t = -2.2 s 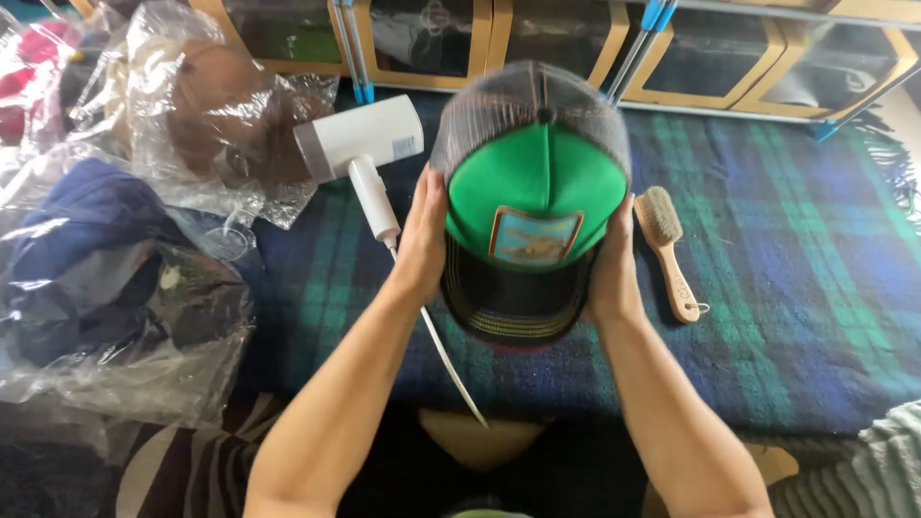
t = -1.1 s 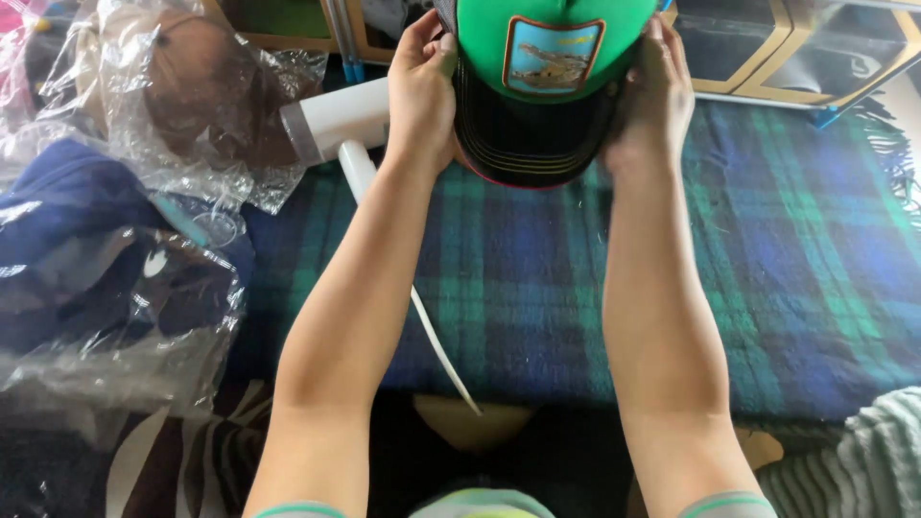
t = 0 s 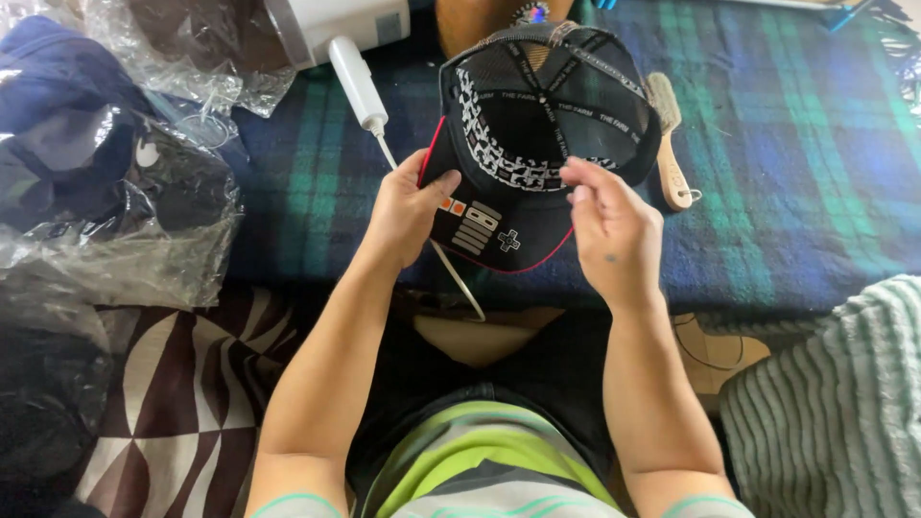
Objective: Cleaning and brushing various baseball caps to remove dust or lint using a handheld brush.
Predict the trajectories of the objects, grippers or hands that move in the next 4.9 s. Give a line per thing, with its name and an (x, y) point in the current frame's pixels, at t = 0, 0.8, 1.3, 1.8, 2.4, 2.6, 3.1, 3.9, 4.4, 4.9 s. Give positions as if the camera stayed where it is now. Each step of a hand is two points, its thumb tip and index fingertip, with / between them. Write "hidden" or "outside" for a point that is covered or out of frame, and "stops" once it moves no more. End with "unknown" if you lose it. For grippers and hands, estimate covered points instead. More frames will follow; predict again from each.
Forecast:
green and black trucker cap: (535, 144) (546, 158) (544, 160) (493, 159) (505, 185) (503, 184) (576, 144) (563, 163) (576, 148) (573, 144)
wooden hand brush: (668, 144) (668, 144) (668, 144) (668, 144) (678, 136) (682, 133) (691, 126) (571, 121) (523, 173) (525, 152)
black and white patterned cardboard insert: (504, 158) (507, 150) (520, 160) outside (547, 42) (526, 51) stops
left hand: (458, 172)/(455, 155) (460, 181)/(467, 159) (453, 184)/(454, 155) (427, 209)/(418, 170) (426, 227)/(421, 192) (423, 228)/(409, 198) (472, 121)/(468, 114) (491, 214)/(464, 162) (496, 214)/(484, 178) (499, 212)/(484, 178)
right hand: (584, 187)/(564, 167) (498, 95)/(505, 83) (513, 137)/(505, 119) outside outside outside (670, 161)/(681, 156) (565, 172)/(574, 157) (549, 193)/(553, 178) (549, 184)/(560, 170)

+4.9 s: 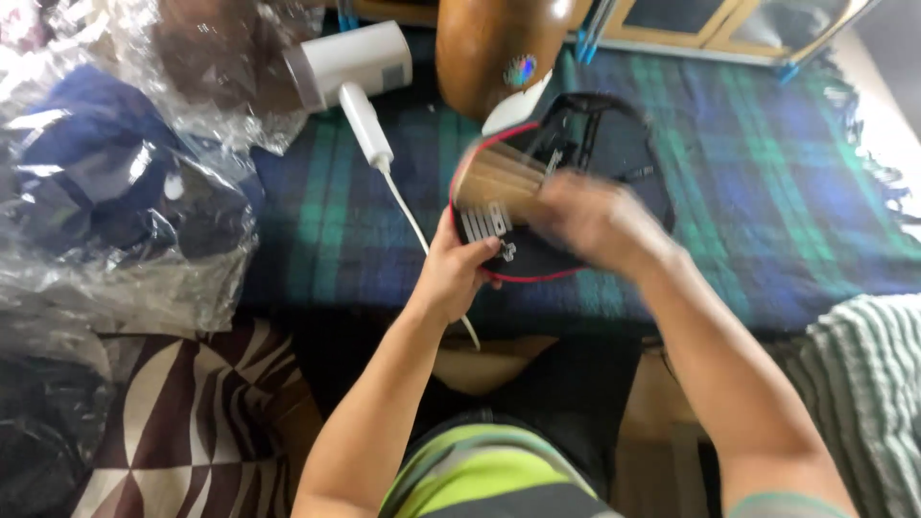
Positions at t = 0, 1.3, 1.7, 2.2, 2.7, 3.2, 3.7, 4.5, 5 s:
green and black trucker cap: (564, 184) (563, 189) (558, 183) (563, 191) (556, 189) (561, 184) (553, 192) (518, 153) (556, 166)
wooden hand brush: (521, 191) (539, 146) (511, 180) (556, 151) (546, 151) (511, 185) (535, 143) (582, 233) (536, 250)
left hand: (499, 244)/(485, 214) (502, 240)/(484, 213) (497, 236)/(477, 221) (497, 236)/(479, 210) (498, 238)/(479, 210) (497, 238)/(477, 213) (500, 246)/(477, 208) (461, 204)/(451, 168) (482, 188)/(475, 163)
right hand: (544, 219)/(552, 207) (552, 182)/(563, 163) (521, 212)/(544, 199) (556, 190)/(561, 174) (557, 187)/(571, 181) (531, 195)/(542, 181) (544, 177)/(561, 168) (586, 273)/(587, 246) (545, 284)/(550, 250)

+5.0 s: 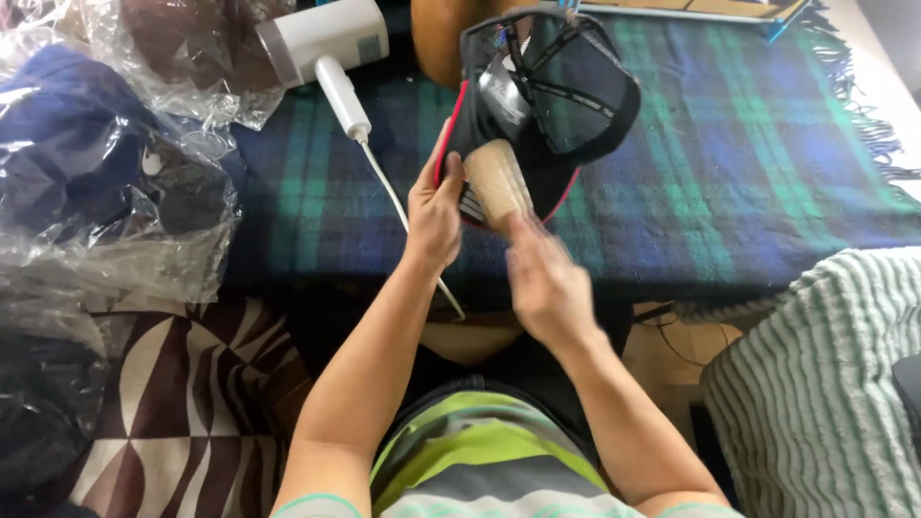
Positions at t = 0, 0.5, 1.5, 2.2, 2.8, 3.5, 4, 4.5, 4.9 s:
green and black trucker cap: (530, 118) (506, 113) (508, 119) (535, 130) (511, 141) (505, 138) (501, 148) stops
wooden hand brush: (507, 199) (564, 184) (568, 174) (542, 209) (584, 155) (563, 156) (558, 163) (553, 160) (553, 157)
left hand: (456, 145)/(448, 119) (436, 158)/(432, 136) (444, 169)/(428, 137) (481, 165)/(466, 144) (441, 168)/(443, 151) (446, 183)/(422, 145) (480, 95)/(479, 87) (412, 44)/(426, 34) (406, 53)/(355, 19)
right hand: (524, 240)/(528, 205) (557, 230)/(562, 193) (558, 229)/(557, 202) (551, 256)/(557, 215) (592, 186)/(594, 166) (582, 194)/(585, 171) (573, 194)/(572, 171) stops

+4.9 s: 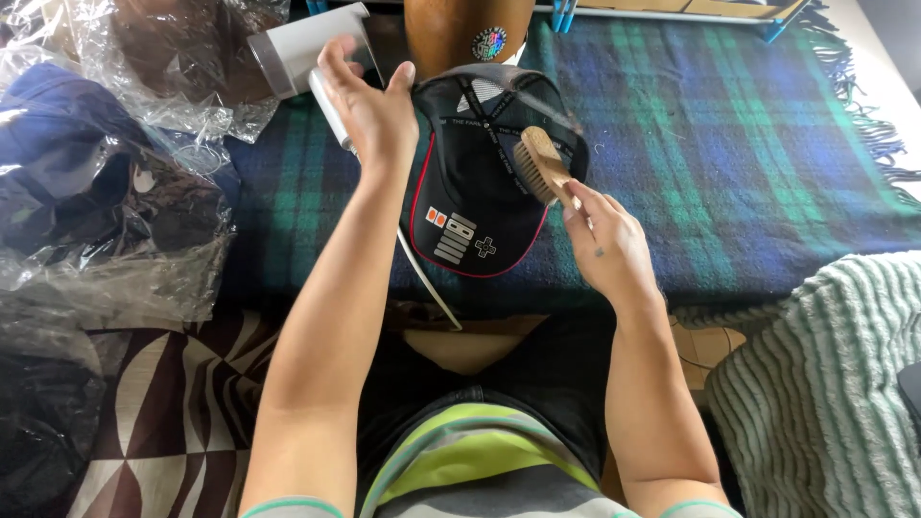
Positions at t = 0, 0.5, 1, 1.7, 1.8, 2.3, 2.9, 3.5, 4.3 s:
green and black trucker cap: (489, 170) (492, 167) (487, 152) (495, 136) (503, 123) (518, 159) (530, 145) (530, 144) (508, 150)
wooden hand brush: (551, 173) (560, 170) (535, 179) (542, 163) (550, 145) (522, 169) (505, 183) (496, 182) (540, 157)
left hand: (402, 70)/(349, 38) (429, 111)/(433, 75) (427, 144)/(409, 104) (428, 148)/(408, 103) (438, 152)/(418, 109) (453, 161)/(441, 123) (453, 165)/(436, 132) (449, 149)/(433, 108) (433, 149)/(418, 109)
right hand: (571, 209)/(572, 184) (577, 208)/(581, 183) (553, 218)/(553, 193) (541, 187)/(542, 173) (546, 196)/(540, 174) (539, 196)/(537, 187) (533, 205)/(528, 196) (533, 219)/(526, 196) (554, 188)/(548, 163)

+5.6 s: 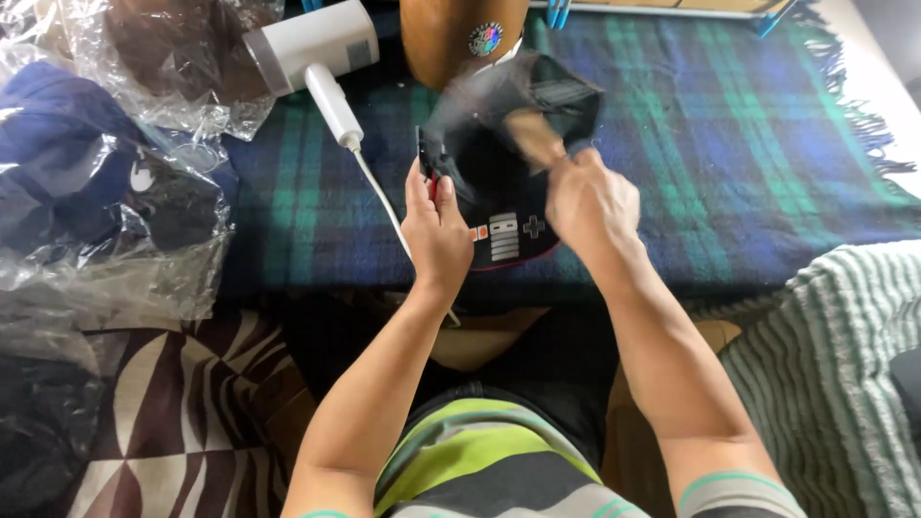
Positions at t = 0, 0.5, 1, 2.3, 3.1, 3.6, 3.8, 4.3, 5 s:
green and black trucker cap: (501, 158) (521, 122) (487, 141) (477, 141) (464, 113) (462, 113) (466, 112) (472, 100) (478, 106)
wooden hand brush: (541, 147) (512, 145) (512, 171) (554, 56) (503, 177) (486, 204) (537, 163) (518, 138) (493, 175)
left hand: (444, 180)/(425, 152) (450, 153)/(435, 114) (438, 124)/(436, 70) (412, 177)/(413, 159) (396, 140)/(391, 127) (401, 143)/(394, 132) (416, 143)/(399, 129) (423, 126)/(407, 104) (419, 131)/(401, 108)
right hand: (556, 183)/(559, 174) (546, 194)/(536, 168) (551, 205)/(535, 180) (545, 109)/(558, 110) (533, 233)/(523, 207) (515, 240)/(506, 220) (542, 216)/(535, 194) (530, 202)/(518, 178) (513, 232)/(508, 201)

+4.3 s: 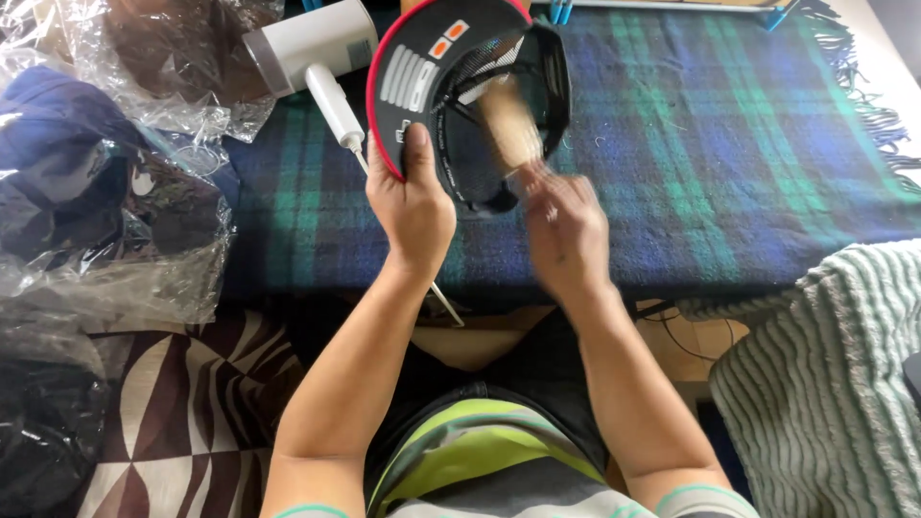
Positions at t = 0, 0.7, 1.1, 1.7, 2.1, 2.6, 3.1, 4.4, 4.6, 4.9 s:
green and black trucker cap: (469, 101) (475, 107) (481, 110) (472, 114) (455, 113) (478, 120) (446, 105) (560, 43) (541, 43) (543, 48)
wooden hand brush: (517, 138) (492, 175) (481, 148) (536, 143) (510, 179) (537, 146) (489, 202) (546, 97) (488, 154) (477, 170)
left hand: (420, 128)/(403, 106) (416, 133)/(397, 110) (426, 153)/(409, 132) (417, 158)/(402, 140) (409, 151)/(389, 130) (421, 148)/(412, 128) (376, 133)/(373, 113) outside outside outside
right hand: (529, 203)/(517, 179) (513, 233)/(507, 202) (504, 209)/(504, 180) (544, 203)/(542, 188) (534, 221)/(528, 196) (548, 211)/(546, 179) (526, 235)/(519, 222) (561, 127)/(555, 119) (532, 171)/(523, 144) (524, 180)/(512, 157)

